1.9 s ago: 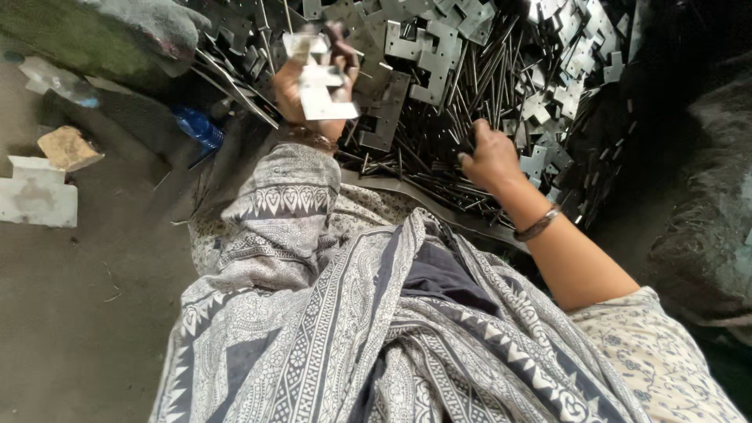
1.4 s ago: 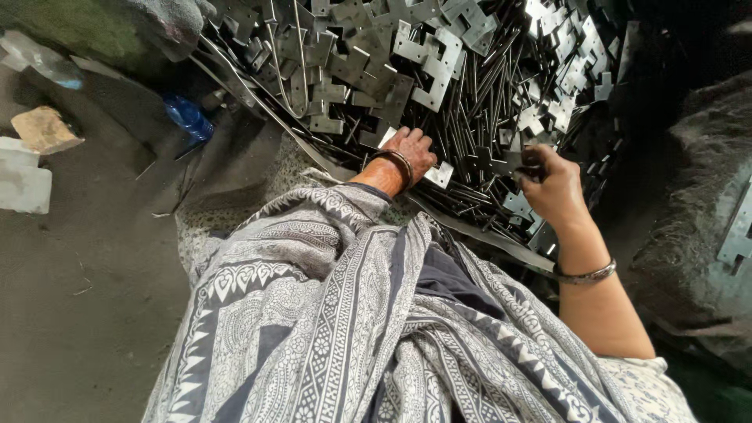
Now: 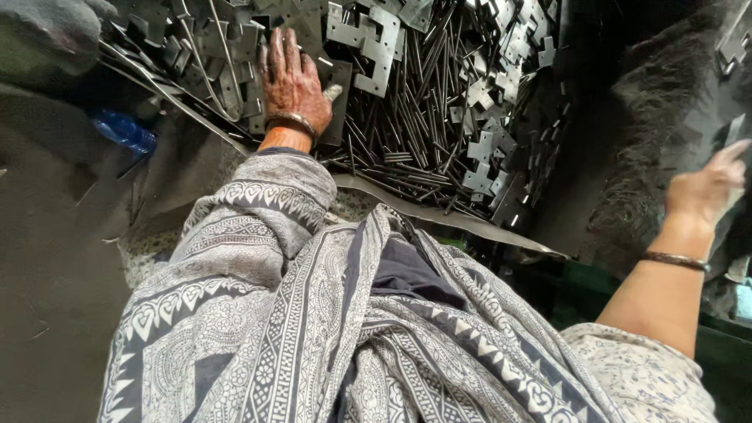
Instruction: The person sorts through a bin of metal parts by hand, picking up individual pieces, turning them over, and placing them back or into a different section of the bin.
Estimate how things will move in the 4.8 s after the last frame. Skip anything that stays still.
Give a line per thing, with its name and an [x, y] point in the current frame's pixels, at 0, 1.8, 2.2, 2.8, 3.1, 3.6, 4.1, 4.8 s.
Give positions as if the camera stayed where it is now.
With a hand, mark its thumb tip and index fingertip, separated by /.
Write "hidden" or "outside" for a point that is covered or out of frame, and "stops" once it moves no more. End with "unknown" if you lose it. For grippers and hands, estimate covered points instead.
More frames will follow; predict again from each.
steel hinge leaf: [729, 136] [694, 180] hidden hidden hidden hidden hidden hidden
steel hinge leaf: [732, 139] [702, 184] hidden hidden hidden hidden hidden hidden
steel hinge leaf: hidden [352, 106] [335, 136] [515, 111] [579, 133] [679, 168] stops
steel hinge leaf: hidden [575, 139] [465, 140] [522, 114] [586, 137] [686, 172] stops
steel hinge leaf: hidden hidden hidden hidden hidden [487, 190] [481, 185] [558, 130]
left hand: [339, 82]/[299, 49] [364, 109]/[362, 101] [348, 120]/[360, 113] [357, 153]/[350, 130] [278, 120]/[278, 118] [302, 137]/[287, 118] [360, 70]/[355, 65] [339, 86]/[340, 83]
right hand: [700, 174]/[748, 136] [615, 112]/[603, 117] [465, 144]/[467, 100] [541, 128]/[539, 104] [691, 151]/[706, 133] [495, 205]/[477, 147] [483, 200]/[475, 156] [571, 123]/[571, 101]

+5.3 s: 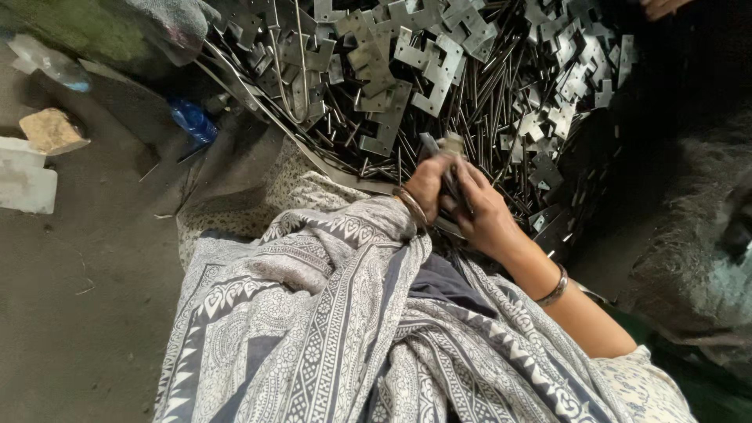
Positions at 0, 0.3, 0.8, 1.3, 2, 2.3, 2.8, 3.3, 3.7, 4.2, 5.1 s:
steel hinge leaf: [442, 165] [573, 149] [648, 183] [734, 222] [734, 222] [734, 222] [734, 222] hidden hidden hidden hidden
steel hinge leaf: [455, 182] [577, 154] [652, 188] [742, 228] [742, 228] [742, 228] [742, 228] hidden hidden hidden hidden
steel hinge leaf: hidden hidden [385, 98] [380, 88] [328, 84] [366, 122] [442, 143] outside [726, 213] hidden hidden
steel hinge leaf: hidden hidden hidden hidden [531, 165] [530, 141] [460, 165] outside [735, 218] hidden hidden
steel hinge leaf: hidden hidden hidden hidden [384, 105] [384, 105] [384, 105] [380, 95] [416, 100] [397, 111] [369, 127]
steel hinge leaf: hidden hidden hidden hidden hidden hidden hidden hidden hidden [555, 110] [518, 160]
left hand: [458, 146]/[471, 162] [409, 169]/[394, 148] [375, 147]/[392, 107] [375, 121]/[385, 99] [305, 45]/[328, 32] [355, 84]/[375, 77] [460, 139]/[457, 139] [375, 139]/[387, 115] [401, 101]/[409, 87] [310, 10]/[293, 4] [374, 128]/[382, 117]
right hand: [452, 197]/[454, 149] [589, 179]/[590, 152] [723, 214]/outside [534, 196]/[542, 171] [525, 177]/[537, 155] [521, 147]/[529, 129] [472, 188]/[467, 152] [728, 210]/outside [615, 170]/[638, 149] [537, 137]/[533, 112] [542, 159]/[549, 137]

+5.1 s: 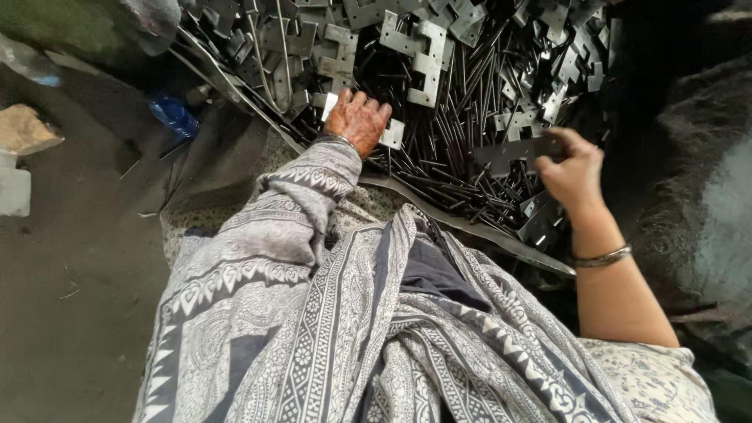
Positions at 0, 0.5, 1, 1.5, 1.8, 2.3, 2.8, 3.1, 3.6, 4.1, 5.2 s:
steel hinge leaf: [363, 120] [403, 133] [492, 138] outside [725, 201] hidden hidden hidden hidden hidden hidden
steel hinge leaf: [515, 154] [525, 134] [504, 133] outside [735, 207] hidden hidden hidden hidden hidden hidden
steel hinge leaf: hidden hidden hidden hidden hidden [316, 54] [371, 118] [410, 120] [419, 140] [747, 117] hidden
steel hinge leaf: hidden hidden hidden hidden hidden [525, 132] [527, 137] [554, 146] [440, 161] [730, 148] hidden
steel hinge leaf: [428, 63] [428, 63] [428, 63] [428, 63] [428, 63] [428, 63] [428, 63] [428, 63] [428, 63] [429, 70] [332, 53]
left hand: [368, 121]/[376, 109] [416, 123]/[424, 102] [450, 169]/[444, 127] [354, 145]/[357, 81] [393, 110]/[390, 103] [335, 88]/[329, 17] [372, 124]/[378, 116] [403, 111]/[404, 105] [414, 129]/[431, 126] [415, 131]/[427, 102] [358, 69]/[354, 34]
right hand: [538, 153]/[545, 130] [523, 171]/[525, 135] [524, 157]/[520, 131] [722, 227]/outside [535, 159]/[546, 134] [524, 156]/[522, 118] [523, 159]/[522, 127] [550, 137]/[543, 143] [445, 177]/[445, 147] [703, 181]/[721, 160] [546, 154]/[548, 140]

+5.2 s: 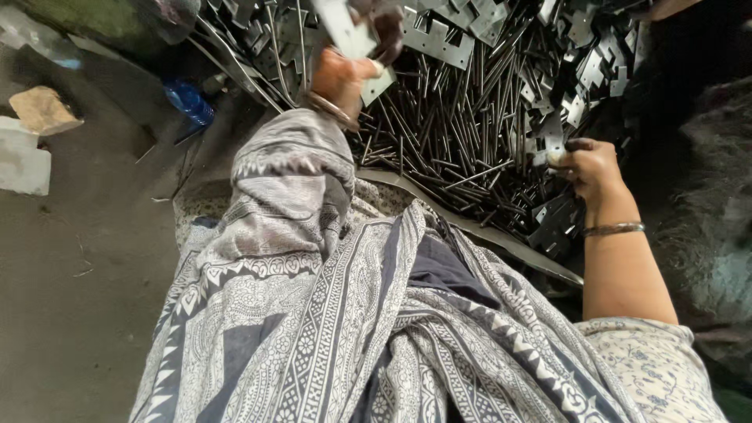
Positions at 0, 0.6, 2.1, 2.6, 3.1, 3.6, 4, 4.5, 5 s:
steel hinge leaf: [355, 47] [416, 140] outside [739, 243] hidden hidden hidden hidden hidden
steel hinge leaf: [549, 143] [535, 169] outside [748, 249] hidden hidden hidden hidden hidden
steel hinge leaf: hidden hidden hidden [360, 65] [373, 50] [419, 147] [417, 97] [443, 143] [581, 181]
steel hinge leaf: hidden hidden hidden hidden [546, 124] [536, 172] [561, 166] [457, 168] [584, 185]
left hand: [379, 64]/[377, 29] [402, 132]/[422, 129] [367, 101]/[378, 64] [400, 93]/[401, 90] [387, 76]/[393, 26] [415, 160]/[419, 153] [423, 110]/[427, 106] [462, 129]/[470, 132] [440, 107]/[416, 63]
right hand: [559, 159]/[562, 146] [540, 196]/[542, 167] [726, 225]/outside [570, 131]/[575, 123] [571, 132]/[571, 127] [548, 187]/[556, 172] [559, 189]/[561, 162] [463, 193]/[464, 151] [607, 171]/[592, 154]

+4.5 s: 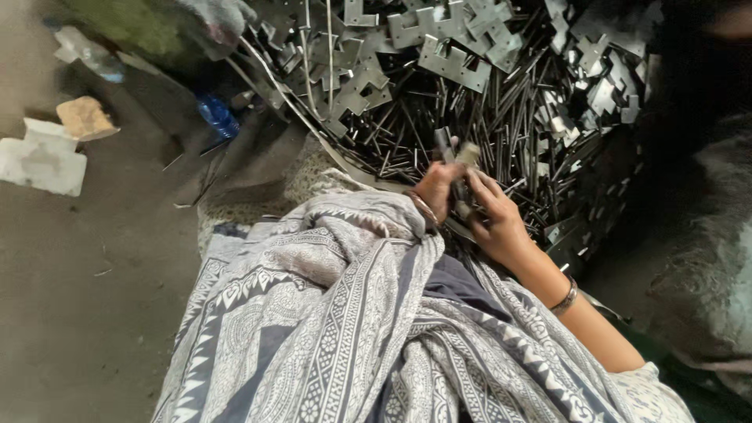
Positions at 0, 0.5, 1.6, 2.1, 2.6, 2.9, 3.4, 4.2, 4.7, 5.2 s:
steel hinge leaf: [450, 165] [586, 205] [738, 300] hidden hidden hidden hidden hidden hidden hidden
steel hinge leaf: [463, 188] [589, 209] [748, 306] hidden hidden hidden hidden hidden hidden hidden
steel hinge leaf: hidden hidden [429, 115] [396, 70] [402, 93] [406, 151] [429, 160] [605, 217] outside outside
steel hinge leaf: hidden hidden hidden [561, 181] [535, 169] [553, 193] [522, 168] [671, 230] outside outside
steel hinge leaf: hidden hidden hidden hidden hidden [374, 91] [374, 91] [367, 81] [443, 85] [394, 123]
steel hinge leaf: hidden hidden hidden [547, 179] [497, 147] [497, 147] [497, 147] [497, 147] [497, 147] [517, 129]
steel hinge leaf: hidden hidden hidden [531, 185] [465, 159] stops
left hand: [469, 151]/[476, 155] [448, 131]/[426, 89] [434, 118]/[438, 97] [354, 60]/[374, 50] [416, 115]/[413, 92] [415, 155]/[420, 151] [437, 142]/[454, 133] [362, 112]/[363, 93] [415, 80]/[422, 71] [389, 116]/[404, 104]
right hand: [468, 213]/[470, 172] [611, 195]/[597, 178] [568, 260]/[558, 245] [562, 199]/[567, 185] [542, 160]/[543, 152] [565, 198]/[562, 184] [520, 176]/[524, 141] [748, 243]/outside [517, 170]/[529, 135] [521, 153]/[526, 129]

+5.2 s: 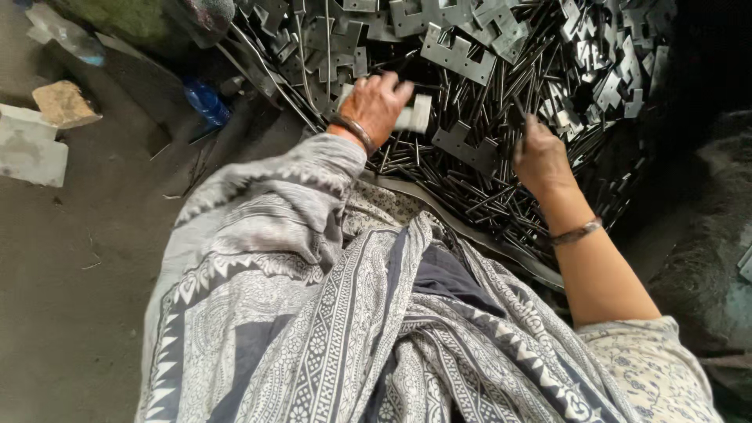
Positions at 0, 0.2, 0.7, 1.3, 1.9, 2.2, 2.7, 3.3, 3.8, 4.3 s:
steel hinge leaf: [394, 109] [389, 121] [414, 130] [679, 127] [741, 240] [741, 240] hidden hidden hidden hidden
steel hinge leaf: [519, 118] [537, 137] [502, 125] [667, 169] [747, 247] [747, 247] hidden hidden hidden hidden
steel hinge leaf: hidden hidden hidden hidden [342, 102] [410, 120] [368, 72] [443, 168] [439, 144] [582, 160]
steel hinge leaf: [465, 147] [465, 147] [465, 147] [465, 147] [465, 147] [464, 142] [510, 162] [505, 180] [524, 150] [584, 173]
left hand: [389, 102]/[404, 89] [386, 123]/[391, 123] [426, 109]/[435, 102] [366, 122]/[347, 98] [388, 139]/[379, 110] [411, 122]/[400, 118] [375, 97]/[380, 49] [437, 164]/[437, 157] [450, 129]/[463, 116] [423, 155]/[425, 123]
right hand: [522, 142]/[527, 117] [547, 144]/[547, 124] [500, 155]/[505, 114] [657, 187]/[668, 159] [548, 164]/[566, 137] [476, 172]/[496, 136] [526, 169]/[531, 155] [519, 183]/[522, 169] [521, 158]/[533, 120] [598, 180]/[587, 160]

